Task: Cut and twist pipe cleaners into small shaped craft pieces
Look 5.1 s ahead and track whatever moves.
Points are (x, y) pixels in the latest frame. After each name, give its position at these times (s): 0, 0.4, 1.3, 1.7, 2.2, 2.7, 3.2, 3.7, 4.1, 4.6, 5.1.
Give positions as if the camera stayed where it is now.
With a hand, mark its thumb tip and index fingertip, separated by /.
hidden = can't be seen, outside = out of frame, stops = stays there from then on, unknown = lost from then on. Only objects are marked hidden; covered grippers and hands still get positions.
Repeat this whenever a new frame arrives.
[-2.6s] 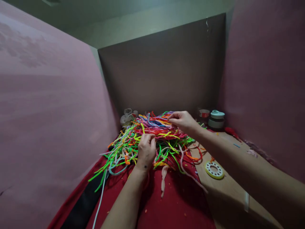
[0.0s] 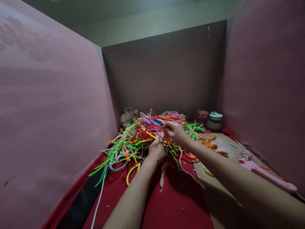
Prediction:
red pipe cleaner: hidden (161, 120) (174, 105) (179, 107) (181, 123) (190, 139) (189, 138) (193, 126) (187, 125) (190, 131) (187, 127)
scissors with red and yellow handles: (137, 168) (137, 168) (137, 168) (137, 168) (137, 168) (137, 168) (137, 168) (137, 168) (137, 168) (146, 167) (147, 172)
right hand: (164, 129)/(163, 131) (163, 124)/(164, 125) (173, 111)/(175, 111) (178, 112)/(179, 113) (179, 131)/(179, 128) (199, 122)/(193, 124) (203, 120)/(198, 122) (178, 143)/(178, 146) (179, 145)/(177, 144) (179, 144)/(176, 146) (179, 145)/(174, 146)

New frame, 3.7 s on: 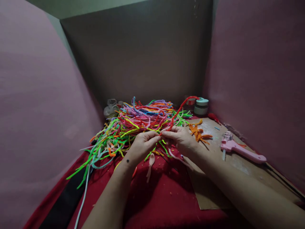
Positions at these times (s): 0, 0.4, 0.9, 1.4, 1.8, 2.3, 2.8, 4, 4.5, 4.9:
red pipe cleaner: (177, 113) (172, 113) (175, 119) (172, 114) (168, 110) (166, 108) (166, 110) (167, 110) (164, 111) (157, 109)
scissors with red and yellow handles: (133, 169) (133, 169) (132, 160) (131, 165) (145, 167) (149, 161) (149, 162) (150, 161) (132, 160) (126, 165)
left hand: (163, 138)/(162, 143) (159, 136)/(159, 142) (128, 169)/(128, 165) (127, 177)/(125, 163) (139, 174)/(142, 157) (141, 171)/(140, 156) (143, 170)/(142, 155) (151, 168)/(151, 161) (132, 162)/(130, 159) (159, 151)/(160, 155)
right hand: (162, 133)/(164, 135) (164, 134)/(162, 133) (164, 133)/(161, 135) (164, 134)/(159, 136) (162, 134)/(162, 136) (161, 136)/(162, 140) (161, 136)/(161, 141) (161, 136)/(163, 142) (159, 138)/(160, 143) (162, 135)/(162, 140)

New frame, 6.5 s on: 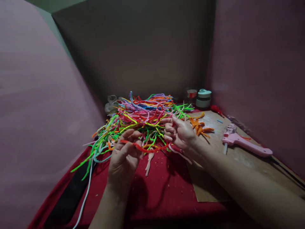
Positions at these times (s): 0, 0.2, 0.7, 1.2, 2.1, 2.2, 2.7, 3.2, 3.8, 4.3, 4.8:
red pipe cleaner: (152, 151) (162, 155) (161, 158) (157, 126) (154, 134) (156, 132) (153, 128) (153, 130) (148, 133) (146, 139) (152, 136)
left hand: (133, 142)/(131, 133) (146, 146)/(148, 135) (168, 151)/(175, 150) (150, 122)/(152, 122) (143, 125)/(143, 124) (146, 126)/(146, 125) (151, 128)/(150, 127) (151, 127)/(152, 131) (147, 127)/(149, 129) (140, 124)/(142, 129) (152, 131)/(153, 133)
right hand: (172, 114)/(165, 120) (177, 115)/(169, 120) (173, 119)/(169, 123) (172, 112)/(164, 126) (155, 138)/(157, 133) (157, 134)/(157, 131) (158, 129)/(154, 130) (155, 136)/(152, 133) (153, 137)/(152, 143) (149, 145)/(153, 148) (154, 135)/(155, 142)

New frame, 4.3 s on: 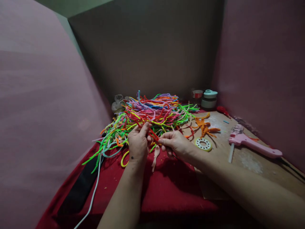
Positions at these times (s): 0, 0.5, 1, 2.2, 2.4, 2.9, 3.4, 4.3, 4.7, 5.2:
red pipe cleaner: (153, 135) (159, 133) (159, 133) (155, 128) (156, 134) (154, 129) (155, 134) (157, 137) (157, 134) (160, 131)
left hand: (149, 121)/(150, 126) (159, 128)/(160, 131) (157, 127)/(159, 129) (162, 132)/(160, 127) (159, 130)/(158, 126) (143, 123)/(143, 121) (157, 126)/(157, 132) (160, 131)/(157, 133) (161, 131)/(158, 133) (160, 129)/(158, 136)
right hand: (157, 141)/(160, 145) (161, 132)/(163, 139) (161, 137)/(161, 140) (160, 139)/(165, 141) (159, 140)/(164, 142) (159, 141)/(164, 143) (159, 143)/(163, 146) (160, 141)/(159, 144) (160, 141)/(161, 144) (163, 136)/(164, 139)

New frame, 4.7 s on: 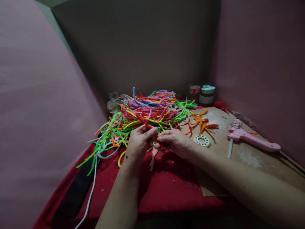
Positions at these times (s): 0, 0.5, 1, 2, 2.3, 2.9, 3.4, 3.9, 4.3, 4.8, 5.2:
red pipe cleaner: (153, 132) (157, 130) (158, 127) (155, 129) (157, 132) (156, 129) (154, 127) (158, 128) (157, 129) (155, 131) (153, 127)
left hand: (158, 129)/(155, 131) (157, 127)/(155, 135) (161, 130)/(162, 127) (157, 135)/(158, 136) (157, 139)/(154, 144) (157, 139)/(155, 142) (159, 134)/(155, 141) (155, 131)/(154, 124) (151, 128)/(150, 125) (158, 137)/(158, 140) (158, 133)/(155, 141)
right hand: (157, 140)/(158, 142) (160, 134)/(161, 137) (161, 133)/(162, 135) (160, 138)/(161, 139) (158, 141)/(160, 143) (156, 140)/(159, 143) (160, 138)/(160, 140) (159, 135)/(161, 137) (160, 134)/(161, 135) (163, 139)/(164, 140) (160, 140)/(160, 143)

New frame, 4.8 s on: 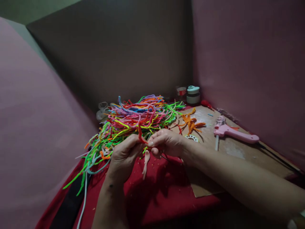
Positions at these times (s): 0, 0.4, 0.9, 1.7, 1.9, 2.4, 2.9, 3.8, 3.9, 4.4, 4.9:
red pipe cleaner: (142, 139) (141, 136) (145, 135) (152, 133) (153, 136) (145, 144) (148, 146) (147, 144) (147, 146) (148, 151) (146, 148)
left hand: (146, 145)/(146, 147) (146, 141)/(143, 149) (145, 140)/(146, 142) (146, 144)/(148, 148) (146, 145)/(144, 151) (145, 145)/(145, 150) (145, 144)/(145, 149) (144, 140)/(145, 143) (146, 140)/(148, 139) (147, 140)/(147, 145) (146, 137)/(147, 140)
right hand: (151, 146)/(152, 147) (148, 148)/(149, 151) (146, 143)/(151, 145) (149, 146)/(150, 150) (149, 149)/(150, 154) (147, 145)/(147, 147) (148, 152)/(148, 154) (143, 152)/(147, 157) (143, 151)/(146, 157) (143, 152)/(146, 158) (144, 148)/(144, 152)

